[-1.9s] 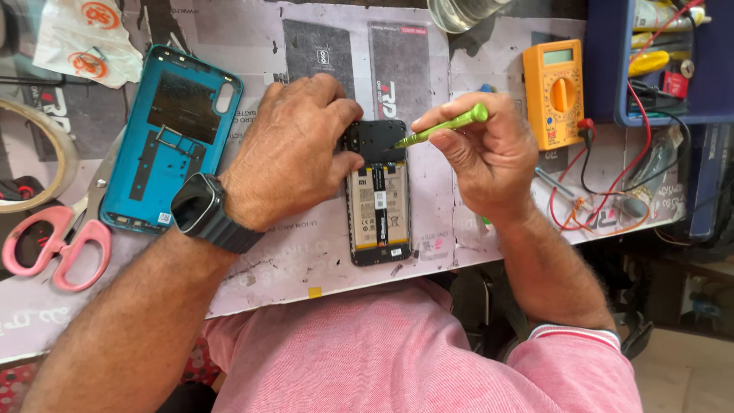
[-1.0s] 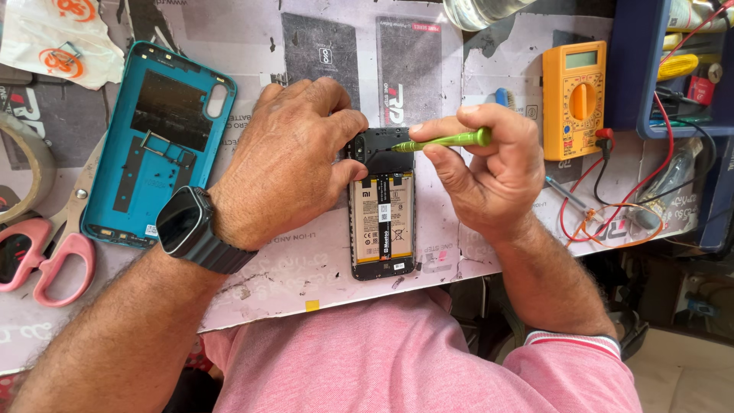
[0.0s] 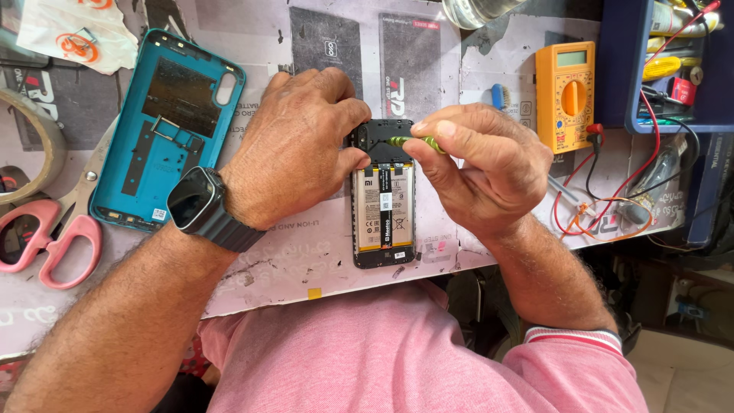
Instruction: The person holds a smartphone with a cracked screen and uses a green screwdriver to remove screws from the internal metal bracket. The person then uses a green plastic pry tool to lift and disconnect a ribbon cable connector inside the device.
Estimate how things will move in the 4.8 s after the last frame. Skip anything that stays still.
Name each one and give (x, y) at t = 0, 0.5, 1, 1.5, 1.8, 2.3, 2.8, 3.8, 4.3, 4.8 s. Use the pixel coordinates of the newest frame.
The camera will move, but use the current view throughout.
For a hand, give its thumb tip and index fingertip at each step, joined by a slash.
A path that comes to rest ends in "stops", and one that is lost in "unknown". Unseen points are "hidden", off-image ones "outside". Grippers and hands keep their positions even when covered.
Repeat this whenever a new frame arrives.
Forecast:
lime green precision screwdriver: (413, 142) (409, 137) (412, 136) (414, 137) (419, 132) (418, 137) (414, 140) (421, 128) (448, 108) (469, 86)
right hand: (405, 144)/(444, 128) (412, 150)/(427, 130) (416, 144)/(425, 119) (418, 144)/(429, 125) (423, 140)/(438, 122) (417, 148)/(436, 122) (420, 156)/(432, 129) (432, 133)/(446, 104) (460, 109)/(492, 75) (450, 106)/(462, 66)

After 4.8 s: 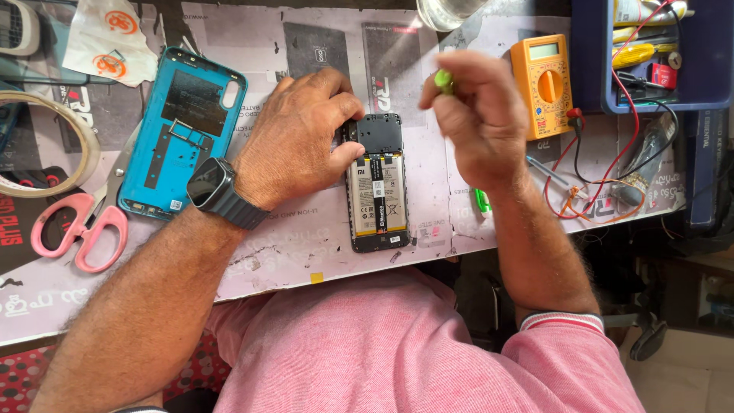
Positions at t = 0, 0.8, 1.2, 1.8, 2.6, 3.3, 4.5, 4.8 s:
lime green precision screwdriver: (443, 84) (477, 96) (488, 91) (407, 134) (485, 175) (524, 202) (424, 187) (424, 187)
green utility knife: (481, 197) (481, 197) (481, 197) (481, 197) (481, 197) (481, 197) (428, 202) (419, 196)
opened smartphone with exposed battery: (375, 182) (378, 182) (379, 183) (375, 179) (381, 218) (381, 218) (371, 188) (372, 187)
left hand: (359, 155)/(356, 120) (356, 150)/(356, 116) (358, 152)/(362, 114) (356, 146)/(356, 116) (419, 178)/(422, 151) (429, 163)/(424, 162) (353, 149)/(364, 117) (356, 150)/(366, 118)
right hand: (428, 103)/(434, 66) (479, 51)/(464, 72) (507, 39)/(478, 63) (392, 148)/(384, 118) (505, 184)/(475, 158) (504, 196)/(502, 180) (428, 203)/(421, 178) (423, 200)/(414, 175)

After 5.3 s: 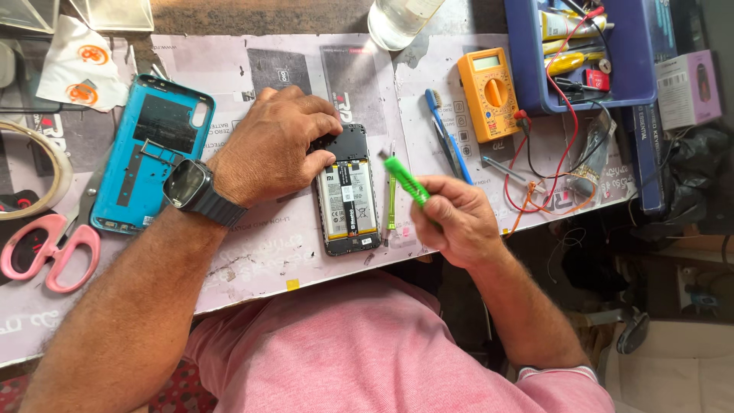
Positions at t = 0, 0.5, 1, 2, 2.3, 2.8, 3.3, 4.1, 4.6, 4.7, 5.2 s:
green utility knife: (416, 192) (396, 193) (396, 186) (433, 173) (411, 198) (405, 193) (403, 194) (400, 193) (428, 178) (438, 172) (458, 158)
right hand: (434, 202)/(412, 187) (402, 203)/(402, 185) (404, 198)/(403, 182) (439, 194)/(443, 169) (426, 227)/(416, 203) (414, 215)/(406, 196) (412, 218)/(404, 198) (419, 212)/(405, 195) (440, 207)/(437, 182) (446, 197)/(451, 169) (453, 179)/(468, 159)

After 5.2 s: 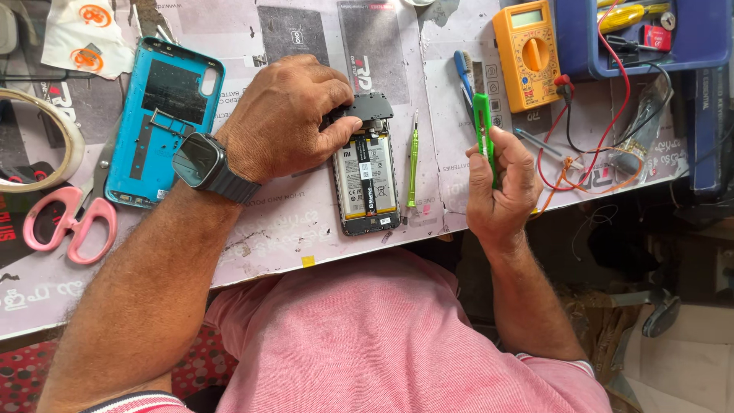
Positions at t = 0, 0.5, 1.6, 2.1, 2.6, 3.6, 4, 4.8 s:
lime green precision screwdriver: (413, 161) (413, 161) (413, 161) (413, 161) (413, 161) (413, 161) (413, 161) (422, 145)
green utility knife: (485, 132) (481, 126) hidden (455, 122) stops
black internal cover bracket: (368, 107) (367, 113) (372, 110) (345, 109) (348, 102) (368, 97) (365, 95) (346, 102)
opened smartphone with exposed battery: (365, 166) (367, 164) (366, 161) (357, 160) (356, 154) (357, 148) (346, 147) (340, 153)
left hand: (356, 127)/(347, 103) (351, 138)/(350, 102) (354, 118)/(353, 104) (355, 249)/(356, 185) (353, 230)/(346, 189) (348, 111)/(356, 92) (349, 105)/(356, 84) (336, 114)/(322, 76)
right hand: (477, 155)/(495, 133) (474, 149)/(495, 128) (416, 118)/(411, 104) (354, 111)/(353, 80) (355, 105)/(359, 75) (404, 72)/(409, 49) (489, 142)/(500, 118) (427, 187)/(417, 171)

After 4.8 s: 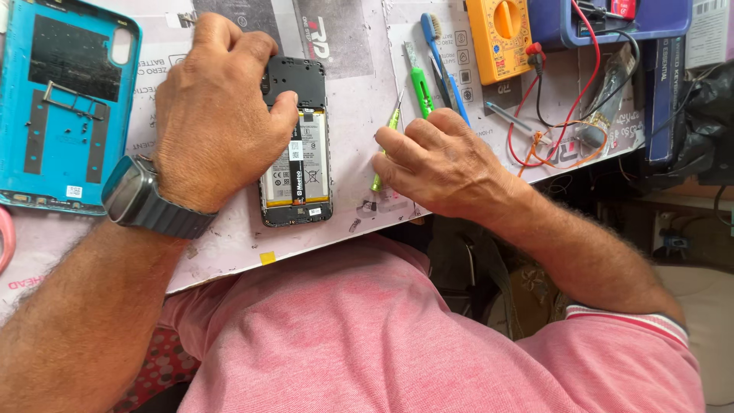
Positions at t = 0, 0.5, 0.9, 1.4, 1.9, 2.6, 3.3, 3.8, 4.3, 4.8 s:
lime green precision screwdriver: (389, 132) (442, 118) (422, 123) (442, 102) (415, 83) (416, 109) (415, 113) (402, 110) (359, 91) (357, 73)
left hand: (287, 97)/(267, 51) (290, 105)/(286, 78) (290, 101)/(285, 84) (330, 136)/(324, 117) (343, 136)/(339, 131) (346, 140)/(330, 137) (345, 140)/(325, 140) (312, 124)/(303, 97) (296, 96)/(286, 80) (287, 105)/(286, 77)
right hand: (396, 177)/(384, 160) (437, 126)/(490, 77) (423, 127)/(464, 85) (452, 102)/(503, 56) (434, 79)/(475, 27) (427, 114)/(487, 66) (423, 118)/(482, 74) (407, 117)/(464, 74) (361, 103)/(386, 46) (361, 83)/(392, 19)

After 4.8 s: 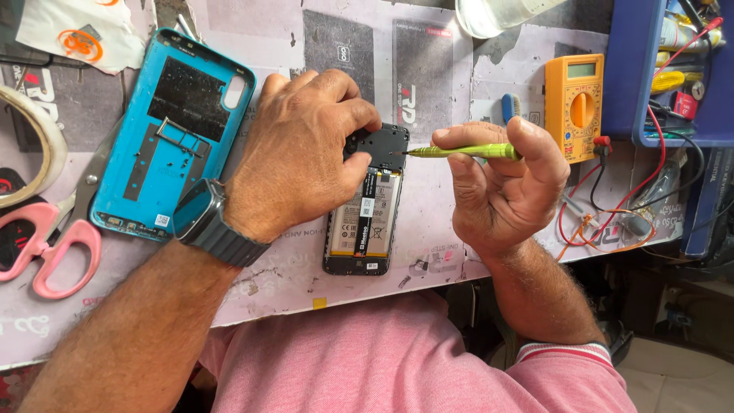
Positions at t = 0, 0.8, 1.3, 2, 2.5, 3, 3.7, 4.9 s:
lime green precision screwdriver: (456, 151) (429, 139) (424, 138) (402, 147) (412, 147) (405, 154) (416, 149) (496, 185)
opened smartphone with exposed battery: (367, 201) (366, 201) (365, 202) (367, 202) (369, 201) (368, 201) (371, 195) (384, 200)
left hand: (368, 157)/(372, 130) (369, 161)/(373, 123) (368, 161)/(373, 123) (367, 161)/(373, 123) (368, 161)/(374, 124) (368, 161)/(373, 124) (370, 158)/(375, 121) (353, 198)/(336, 143)
right hand: (456, 160)/(519, 123) (429, 151)/(476, 111) (425, 148)/(471, 107) (409, 147)/(425, 118) (420, 147)/(425, 110) (401, 157)/(420, 122) (424, 139)/(438, 109) (428, 235)/(451, 221)

